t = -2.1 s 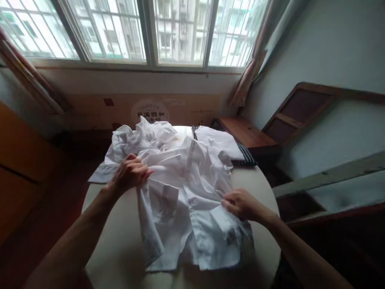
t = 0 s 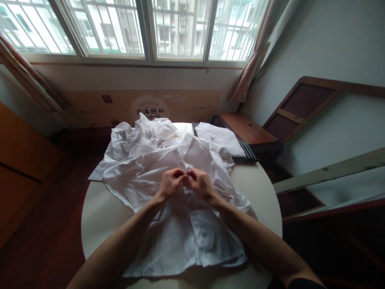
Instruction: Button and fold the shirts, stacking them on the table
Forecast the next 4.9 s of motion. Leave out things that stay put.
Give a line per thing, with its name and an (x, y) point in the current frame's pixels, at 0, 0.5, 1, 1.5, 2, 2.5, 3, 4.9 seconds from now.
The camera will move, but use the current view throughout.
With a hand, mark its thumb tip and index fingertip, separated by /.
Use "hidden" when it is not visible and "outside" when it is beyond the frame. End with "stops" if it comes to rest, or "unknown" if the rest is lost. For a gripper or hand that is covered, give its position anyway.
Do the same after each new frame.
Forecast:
white shirt: (182, 205) (184, 204) (181, 187) (183, 191) (181, 194) (182, 196) (183, 195) hidden
left hand: (187, 176)/(186, 176) (188, 177)/(186, 176) (164, 149)/(163, 146) (187, 172)/(185, 171) (189, 177)/(184, 179) (187, 179)/(187, 180) (190, 181)/(191, 176) unknown
right hand: (188, 176)/(186, 179) (187, 173)/(190, 178) (205, 145)/(203, 150) (201, 158)/(203, 154) (188, 176)/(186, 177) (190, 174)/(188, 177) (189, 174)/(187, 178) (175, 218)/(169, 192)

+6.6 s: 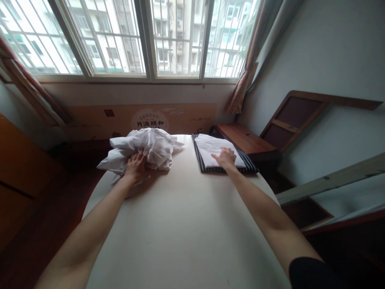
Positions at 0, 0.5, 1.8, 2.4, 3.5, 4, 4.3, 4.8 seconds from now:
white shirt: (218, 151) (218, 150) (203, 230) (188, 209) (191, 211) (195, 215) (201, 216) (205, 218)
left hand: (154, 169)/(148, 152) (163, 172)/(155, 156) (207, 182)/(194, 180) (142, 151)/(138, 157) (145, 178)/(133, 189) (190, 222)/(181, 215) (159, 209)/(144, 212) (211, 215)/(211, 194)
right hand: (213, 155)/(220, 150) (223, 152)/(222, 154) (196, 221)/(196, 222) (232, 165)/(229, 164) (234, 185)/(236, 189) (211, 227)/(211, 227) (249, 245)/(240, 235) (232, 159)/(235, 153)

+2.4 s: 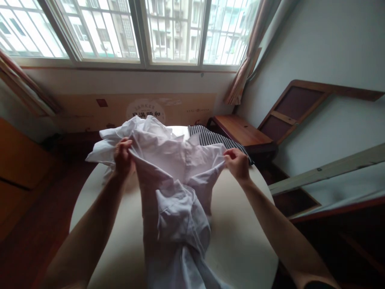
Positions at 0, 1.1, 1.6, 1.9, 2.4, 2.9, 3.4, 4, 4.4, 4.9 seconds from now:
white shirt: (179, 201) (183, 203) (187, 206) (193, 208) (196, 209) (185, 204) (182, 206) (181, 211) stops
left hand: (131, 142)/(128, 148) (135, 170)/(122, 181) (183, 212)/(174, 206) (148, 201)/(134, 204) (202, 207)/(204, 186) (145, 203)/(127, 211) (168, 168)/(170, 160) (178, 180)/(175, 180) (184, 173)/(184, 173) (184, 169)/(184, 169)
right hand: (227, 156)/(224, 155) (228, 177)/(230, 181) (203, 217)/(203, 217) (239, 235)/(231, 225) (227, 150)/(230, 144) (207, 186)/(203, 186) (204, 156)/(204, 148) (188, 177)/(186, 176) (187, 173)/(184, 172) (187, 170)/(183, 171)

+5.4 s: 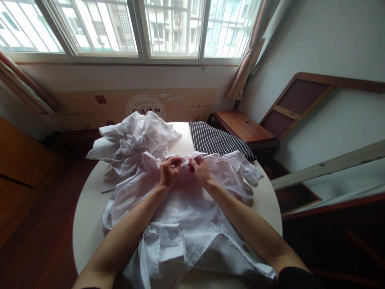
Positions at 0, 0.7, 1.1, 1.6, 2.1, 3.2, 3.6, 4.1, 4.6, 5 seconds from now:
left hand: (181, 161)/(182, 160) (184, 166)/(183, 167) (186, 166)/(184, 166) (186, 167)/(185, 167) (186, 166)/(187, 162) (185, 171)/(184, 167) (185, 173)/(184, 171) (184, 170)/(185, 171) (185, 170)/(187, 171) (181, 165)/(181, 163)
right hand: (190, 157)/(191, 163) (188, 166)/(185, 165) (186, 166)/(186, 166) (186, 166)/(185, 168) (186, 164)/(187, 167) (193, 165)/(194, 163) (186, 171)/(185, 171) (188, 171)/(186, 172) (188, 170)/(186, 172) (193, 163)/(192, 168)

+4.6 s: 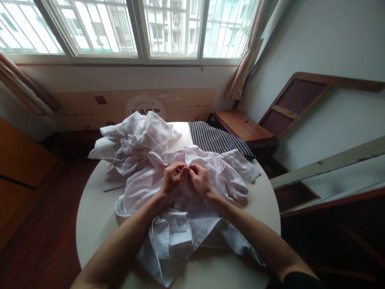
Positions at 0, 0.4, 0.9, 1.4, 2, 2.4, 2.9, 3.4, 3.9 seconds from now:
white shirt: (186, 204) (186, 203) (189, 192) (188, 196) (188, 196) (188, 196) (191, 190) stops
left hand: (185, 168)/(187, 169) (181, 164)/(181, 161) (181, 174)/(181, 176) (183, 173)/(180, 174) (181, 175)/(183, 175) (179, 173)/(179, 172) (181, 199)/(184, 201) (174, 185)/(161, 190) (182, 170)/(179, 175)
right hand: (188, 169)/(186, 170) (193, 162)/(192, 167) (193, 144)/(192, 147) (184, 173)/(182, 172) (184, 172)/(183, 174) (185, 168)/(186, 172) (197, 157)/(200, 160) (197, 154)/(199, 156) (197, 181)/(200, 175)

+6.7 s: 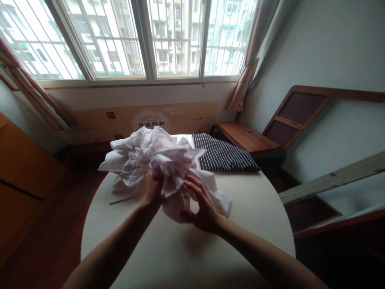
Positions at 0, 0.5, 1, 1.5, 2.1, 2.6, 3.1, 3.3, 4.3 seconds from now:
white shirt: (179, 177) (149, 141) stops
black striped shirt: (224, 155) (224, 155) (222, 155) (221, 158) (212, 195) (196, 218) (191, 226) (194, 228) (190, 225)
left hand: (172, 178)/(172, 174) (146, 139)/(141, 134) unknown
right hand: (183, 210)/(184, 185) (194, 193)/(193, 179) (221, 157)/(224, 159) (222, 162)/(222, 164) (220, 191)/(221, 186) (211, 177)/(214, 171) (205, 242)/(198, 224) outside (200, 166)/(197, 166)

